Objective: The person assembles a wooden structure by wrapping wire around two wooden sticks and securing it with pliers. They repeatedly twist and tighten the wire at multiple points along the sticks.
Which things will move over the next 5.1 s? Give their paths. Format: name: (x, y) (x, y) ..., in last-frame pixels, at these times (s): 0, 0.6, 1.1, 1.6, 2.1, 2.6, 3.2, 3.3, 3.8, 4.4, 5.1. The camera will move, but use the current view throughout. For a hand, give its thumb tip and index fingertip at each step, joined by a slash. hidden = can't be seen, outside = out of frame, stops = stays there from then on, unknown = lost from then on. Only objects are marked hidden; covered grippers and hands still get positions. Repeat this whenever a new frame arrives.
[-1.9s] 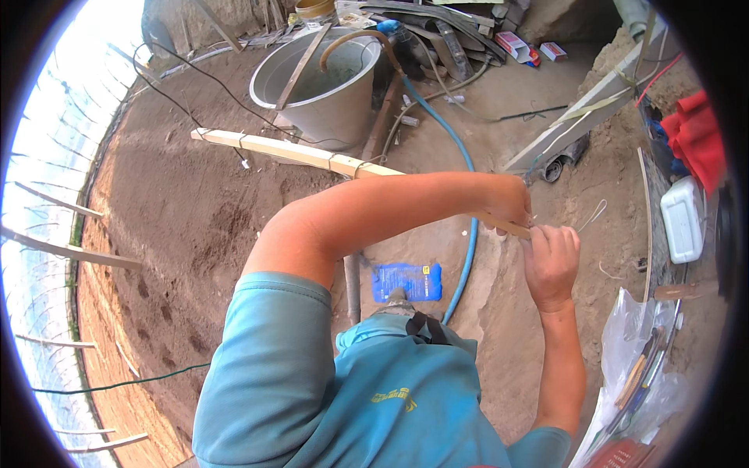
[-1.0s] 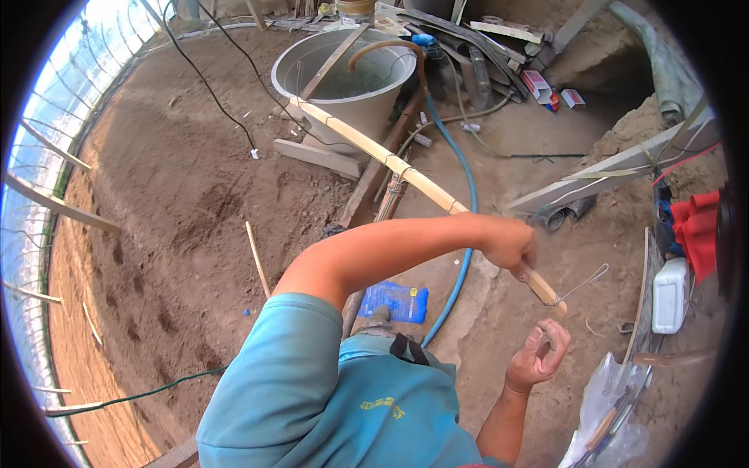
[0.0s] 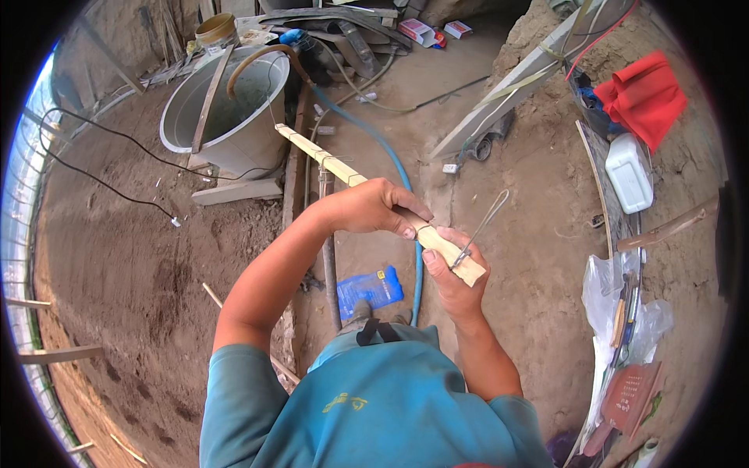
long pale wooden stick with wire ties: (349, 175) (328, 189) (308, 174) (334, 171) (342, 160) (354, 161) (332, 165) (326, 164) (339, 162) (363, 155) (368, 157)
left hand: (410, 237)/(426, 216) (353, 195)/(341, 179) (207, 195)/(219, 197) (210, 194)/(230, 190) (446, 161)/(427, 149) (456, 161)/(431, 164) (456, 160)/(429, 163) (454, 159)/(428, 163) (451, 158)/(425, 161) (448, 158)/(424, 161) (446, 163)/(420, 165)
right hand: (424, 255)/(439, 232) (313, 273)/(331, 223) (441, 146)/(450, 134) (463, 126)/(460, 128) (465, 126)/(462, 128) (474, 125)/(472, 134) (467, 131)/(465, 135) (465, 130)/(463, 133) (465, 127)/(462, 128) (463, 101)/(457, 105) (465, 129)/(464, 136)

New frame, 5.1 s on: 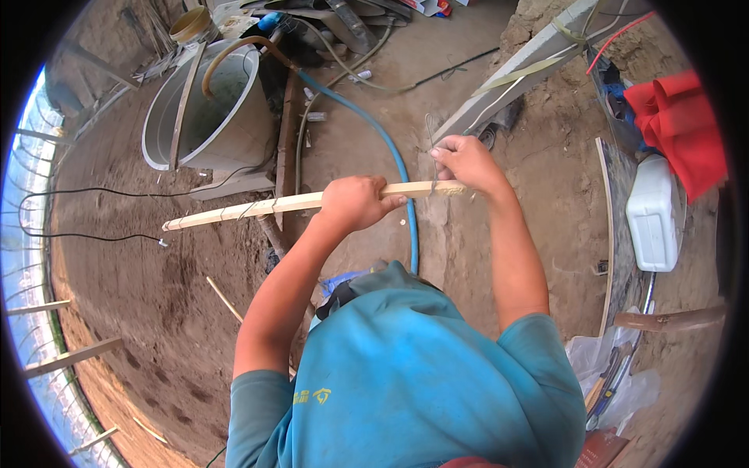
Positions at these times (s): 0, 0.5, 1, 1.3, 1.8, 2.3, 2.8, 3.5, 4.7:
long pale wooden stick with wire ties: (307, 201) (297, 204) (276, 229) (277, 252) (278, 278) (277, 278) (274, 280) (258, 275) (390, 232)
left hand: (404, 201)/(375, 200) (397, 202)/(366, 200) (381, 213)/(348, 215) (380, 237)/(350, 232) (379, 266)/(351, 245) (377, 260)/(347, 240) (372, 262)/(345, 240) (384, 253)/(385, 205) (394, 254)/(397, 219)
right hand: (435, 150)/(435, 157) (423, 150)/(424, 154) (407, 208)/(416, 178) (411, 227)/(416, 193) (419, 254)/(415, 208) (410, 242)/(405, 202) (410, 241)/(399, 200) (398, 243)/(391, 190) (438, 254)/(442, 209)

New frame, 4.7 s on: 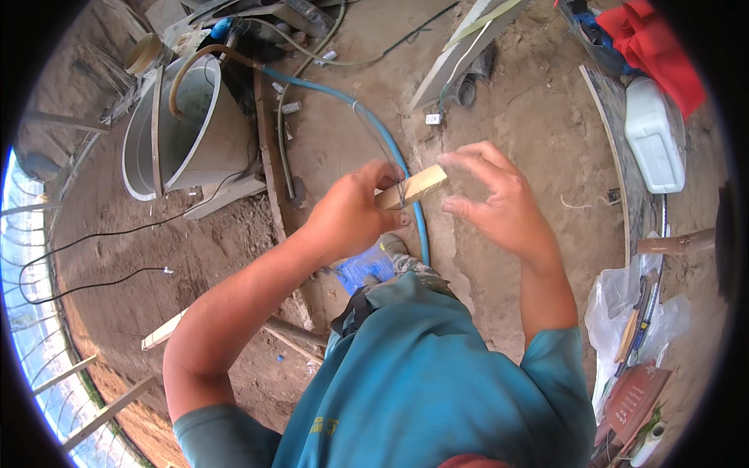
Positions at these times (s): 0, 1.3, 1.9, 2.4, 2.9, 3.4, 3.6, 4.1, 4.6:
long pale wooden stick with wire ties: (392, 198) (201, 335) (187, 329) (377, 157) (166, 357) (170, 360) (179, 353) (204, 330) (205, 330)
yellow-handled pliers: (630, 330) (630, 330) (630, 330) (630, 330) (634, 308) (629, 315) (476, 247) (440, 201) (439, 197)
left hand: (401, 219)/(396, 183) (432, 235)/(428, 199) (398, 198)/(393, 167) (371, 176)/(375, 155) (371, 191)/(368, 170) (378, 190)/(371, 165) (385, 180)/(376, 160) (393, 175)/(380, 150) (398, 173)/(383, 149)
right hand: (448, 208)/(442, 160) (408, 173)/(410, 159) (497, 242)/(504, 223) (614, 337)/(624, 338) (624, 325)/(628, 329) (597, 335)/(607, 321) (505, 289)/(501, 274) (468, 237)/(474, 225) (469, 231)/(470, 220)

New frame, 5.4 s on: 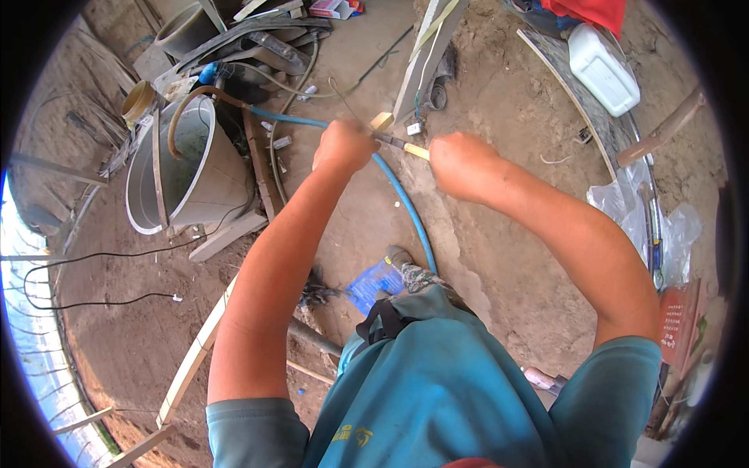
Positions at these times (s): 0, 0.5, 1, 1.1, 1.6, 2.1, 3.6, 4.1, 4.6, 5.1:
long pale wooden stick with wire ties: (222, 307) (226, 298) (223, 302) (221, 302) (222, 308) (220, 306) (380, 162) (285, 220) (283, 235) (285, 239)
yellow-handled pliers: (410, 147) (399, 154) (387, 160) (387, 160) (383, 172) (382, 172) (643, 224) (640, 251) stops
left hand: (376, 145)/(364, 135) (367, 147)/(357, 138) (358, 152)/(349, 139) (357, 155)/(347, 139) (355, 159)/(348, 144) (352, 163)/(345, 144) (390, 172)/(389, 150) (409, 190)/(408, 166) (419, 206)/(413, 184) (419, 208)/(415, 181)
right hand: (446, 168)/(447, 167) (421, 184)/(435, 191) (403, 193)/(416, 201) (402, 194)/(414, 203) (392, 204)/(398, 209) (388, 205)/(394, 209) (628, 236)/(648, 232) (602, 213)/(613, 200) (354, 119)/(359, 98) (383, 90)/(391, 103)

